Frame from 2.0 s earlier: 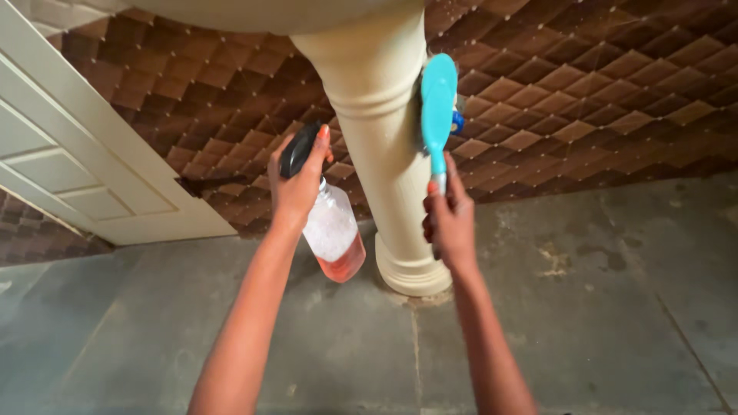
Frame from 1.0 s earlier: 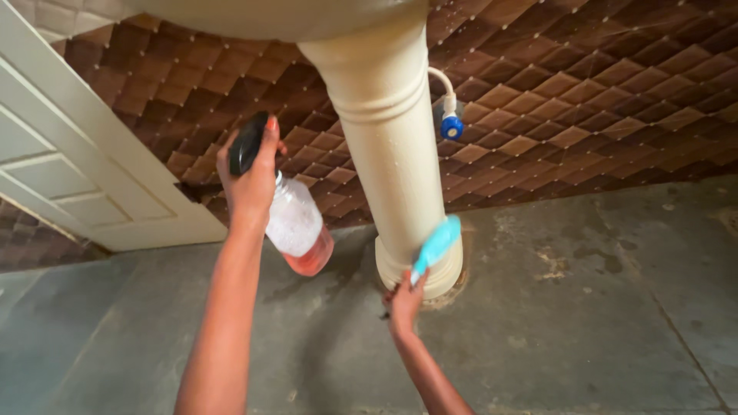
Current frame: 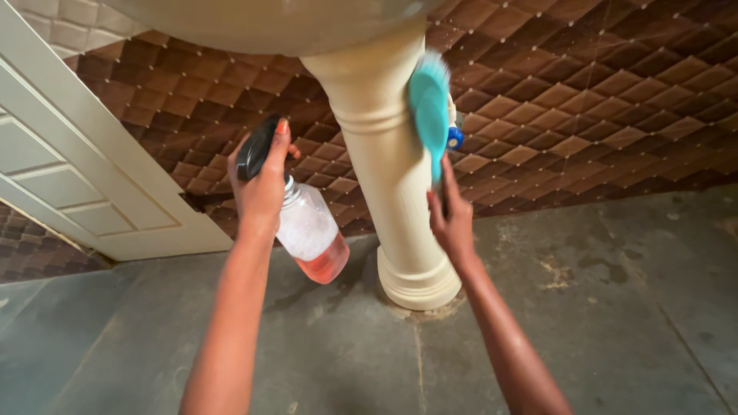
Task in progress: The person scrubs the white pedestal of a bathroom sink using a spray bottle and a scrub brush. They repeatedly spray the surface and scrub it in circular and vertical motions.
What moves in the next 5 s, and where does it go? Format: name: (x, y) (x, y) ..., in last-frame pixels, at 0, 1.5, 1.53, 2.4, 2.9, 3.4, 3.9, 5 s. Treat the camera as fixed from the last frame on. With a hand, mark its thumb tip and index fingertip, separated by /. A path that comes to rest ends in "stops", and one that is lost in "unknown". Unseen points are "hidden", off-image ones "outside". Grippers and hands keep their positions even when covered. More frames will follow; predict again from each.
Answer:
clear spray bottle with black trigger and pink liquid: (302, 214) (344, 226) (343, 227) (329, 231) (328, 232) (324, 224) (309, 227) (305, 217)
turquoise scrub brush: (436, 143) (452, 152) (453, 168) (463, 251) (445, 219) (409, 172) (405, 214) (435, 93)
left hand: (286, 124)/(290, 135) (349, 147)/(348, 158) (348, 148)/(348, 160) (332, 150)/(331, 169) (331, 148)/(330, 168) (320, 143)/(321, 160) (301, 143)/(303, 164) (300, 136)/(303, 150)
right hand: (430, 190)/(447, 152) (458, 182)/(462, 162) (458, 196)/(460, 177) (463, 254)/(461, 247) (439, 240)/(446, 224) (394, 220)/(413, 194) (392, 246)/(420, 231) (446, 139)/(436, 139)

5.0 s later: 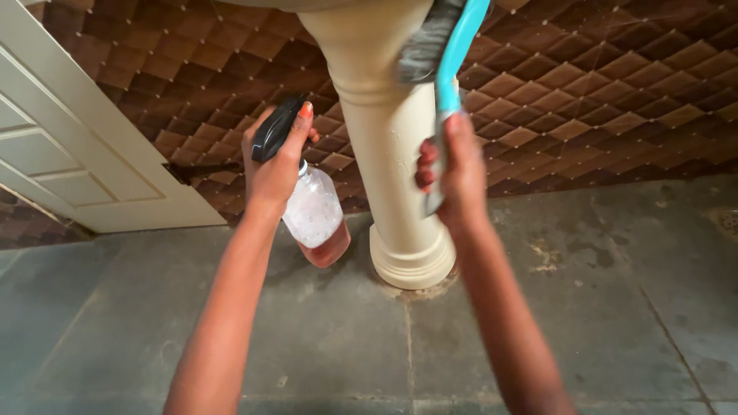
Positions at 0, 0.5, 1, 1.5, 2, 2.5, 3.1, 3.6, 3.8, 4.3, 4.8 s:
clear spray bottle with black trigger and pink liquid: (309, 197) (303, 200) (332, 203) (395, 234) (404, 311) (419, 303) (403, 287) (423, 284) stops
turquoise scrub brush: (447, 75) (451, 68) (468, 72) (456, 247) (467, 269) (451, 283) (454, 283) (458, 290) (472, 234) (469, 250) (469, 293)
left hand: (309, 111)/(310, 128) (300, 115)/(303, 130) (336, 122)/(333, 136) (421, 175)/(408, 185) (447, 262)/(426, 270) (454, 255)/(432, 263) (431, 254)/(418, 253) (449, 252)/(433, 250) stops
right hand: (457, 123)/(445, 123) (462, 110)/(434, 129) (481, 102)/(456, 118) (465, 259)/(453, 264) (473, 277)/(467, 280) (448, 300)/(453, 290) (455, 292)/(461, 289) (459, 296)/(463, 292) (473, 244)/(472, 250) (470, 257)/(469, 259) (475, 306)/(469, 307)

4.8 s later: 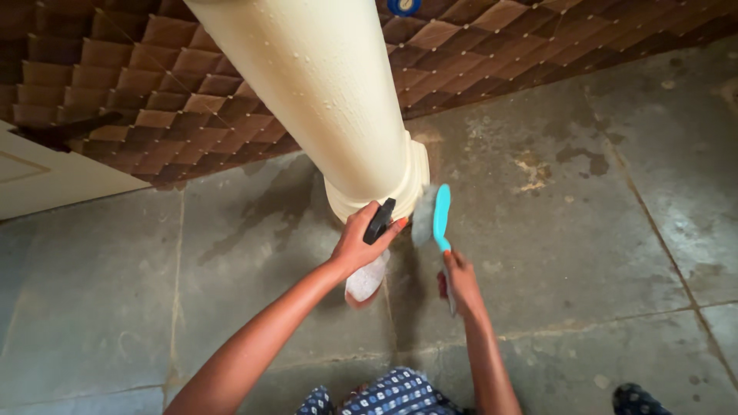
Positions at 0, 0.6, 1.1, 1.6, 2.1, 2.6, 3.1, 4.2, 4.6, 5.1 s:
clear spray bottle with black trigger and pink liquid: (369, 270) (360, 274) (359, 269) (353, 269) (347, 269) (346, 268) (350, 268) (356, 260) stops
turquoise scrub brush: (441, 237) (439, 180) (437, 170) (422, 157) (412, 230) (423, 186) (428, 147) (436, 166) (425, 246) (434, 216)
left hand: (404, 223)/(383, 221) (393, 227)/(372, 224) (389, 223)/(369, 222) (383, 217)/(364, 217) (377, 214)/(358, 213) (376, 214)/(358, 211) (382, 219)/(363, 216) (388, 210)/(367, 211) stops
right hand: (447, 253)/(442, 252) (442, 189)/(442, 185) (438, 179)/(437, 172) (426, 183)/(430, 163) (409, 251)/(419, 236) (422, 204)/(429, 187) (429, 158)/(427, 160) (433, 176)/(432, 180) (426, 253)/(430, 249) (435, 229)/(436, 225)

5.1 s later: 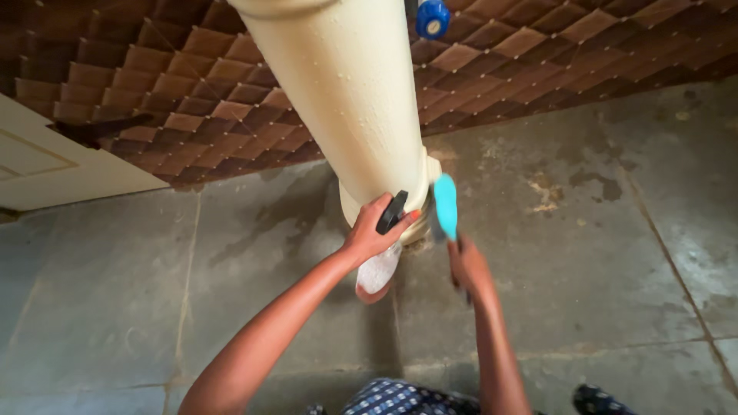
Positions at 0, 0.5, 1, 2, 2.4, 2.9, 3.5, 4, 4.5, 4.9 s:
clear spray bottle with black trigger and pink liquid: (379, 263) (380, 267) (381, 269) (366, 258) (342, 250) (295, 263) (272, 260) stops
turquoise scrub brush: (450, 228) (446, 188) (451, 174) (448, 234) (419, 237) (366, 207) (332, 13) (346, 189) (390, 239) (348, 80)
left hand: (415, 217)/(390, 217) (416, 218)/(394, 219) (414, 220)/(392, 220) (389, 213)/(375, 214) (360, 204)/(348, 213) (299, 211)/(289, 218) (263, 202)/(264, 212) (255, 201)/(260, 214) (253, 201)/(261, 216) (260, 197)/(267, 209)
right hand: (451, 241)/(451, 237) (448, 198)/(450, 194) (451, 185)/(454, 186) (452, 253)/(444, 253) (414, 262)/(409, 260) (420, 217)/(384, 207) (397, 74)/(384, 25) (384, 216)/(372, 186) (429, 248)/(394, 239) (411, 125)/(396, 95)

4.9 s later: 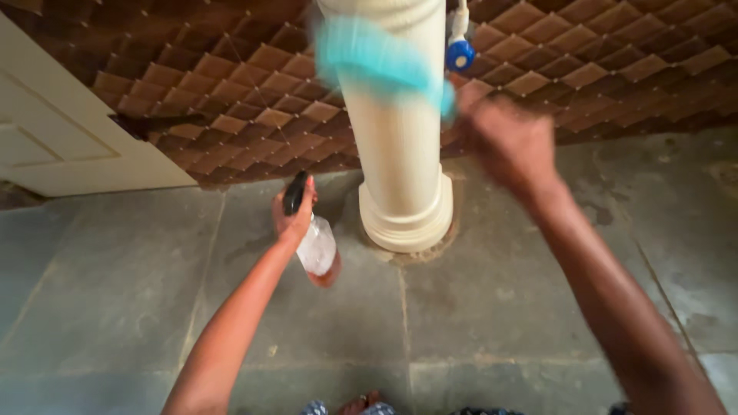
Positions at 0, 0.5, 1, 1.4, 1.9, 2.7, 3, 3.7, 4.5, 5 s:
clear spray bottle with black trigger and pink liquid: (316, 237) (322, 243) (331, 242) (337, 246) (354, 245) (347, 248) (351, 244) (350, 247) (347, 247) (348, 255)
turquoise scrub brush: (424, 83) (446, 255) (453, 144) (476, 72) (455, 189) (468, 121) (462, 118) (431, 238) (461, 203) (411, 267)
left hand: (314, 181)/(314, 194) (319, 182)/(320, 198) (335, 184)/(331, 198) (349, 191)/(343, 199) (367, 189)/(361, 197) (364, 191)/(355, 200) (367, 194)/(357, 203) (368, 194)/(355, 205) (364, 199)/(350, 209) (365, 204)/(350, 215)
right hand: (465, 121)/(460, 96) (441, 262)/(434, 264) (443, 184)/(451, 166) (483, 113)/(478, 114) (456, 197)/(454, 203) (474, 152)/(470, 143) (457, 156)/(457, 142) (424, 249)/(419, 253) (458, 218)/(461, 223) (404, 281)/(400, 289)

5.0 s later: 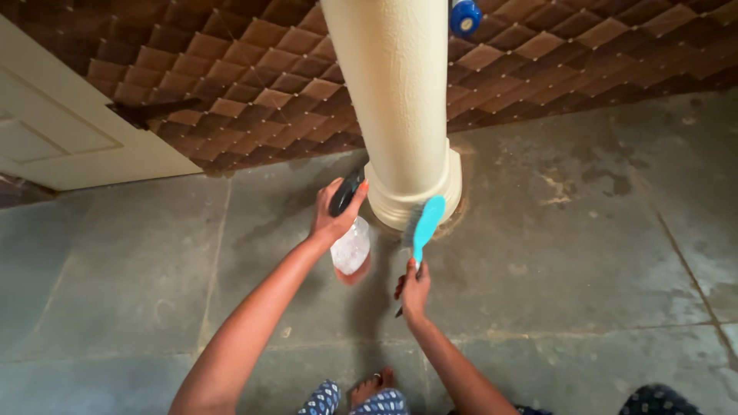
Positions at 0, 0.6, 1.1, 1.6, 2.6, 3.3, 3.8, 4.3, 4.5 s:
clear spray bottle with black trigger and pink liquid: (351, 237) (321, 235) (320, 219) (307, 217) (315, 231) (323, 230) stops
turquoise scrub brush: (419, 244) (456, 200) (351, 198) (406, 230) (447, 117) (445, 102) (448, 175) (424, 233) (437, 169)
left hand: (365, 183)/(351, 195) (329, 180)/(322, 192) (321, 161)/(318, 173) (304, 158)/(304, 171) (318, 170)/(312, 181) (329, 172)/(323, 184) stops
right hand: (412, 259)/(408, 267) (446, 212)/(448, 213) (383, 231)/(370, 197) (424, 260)/(417, 232) (460, 176)/(457, 146) (468, 161)/(461, 132) (487, 199)/(465, 178) (407, 247)/(424, 233) (415, 205)/(431, 187)

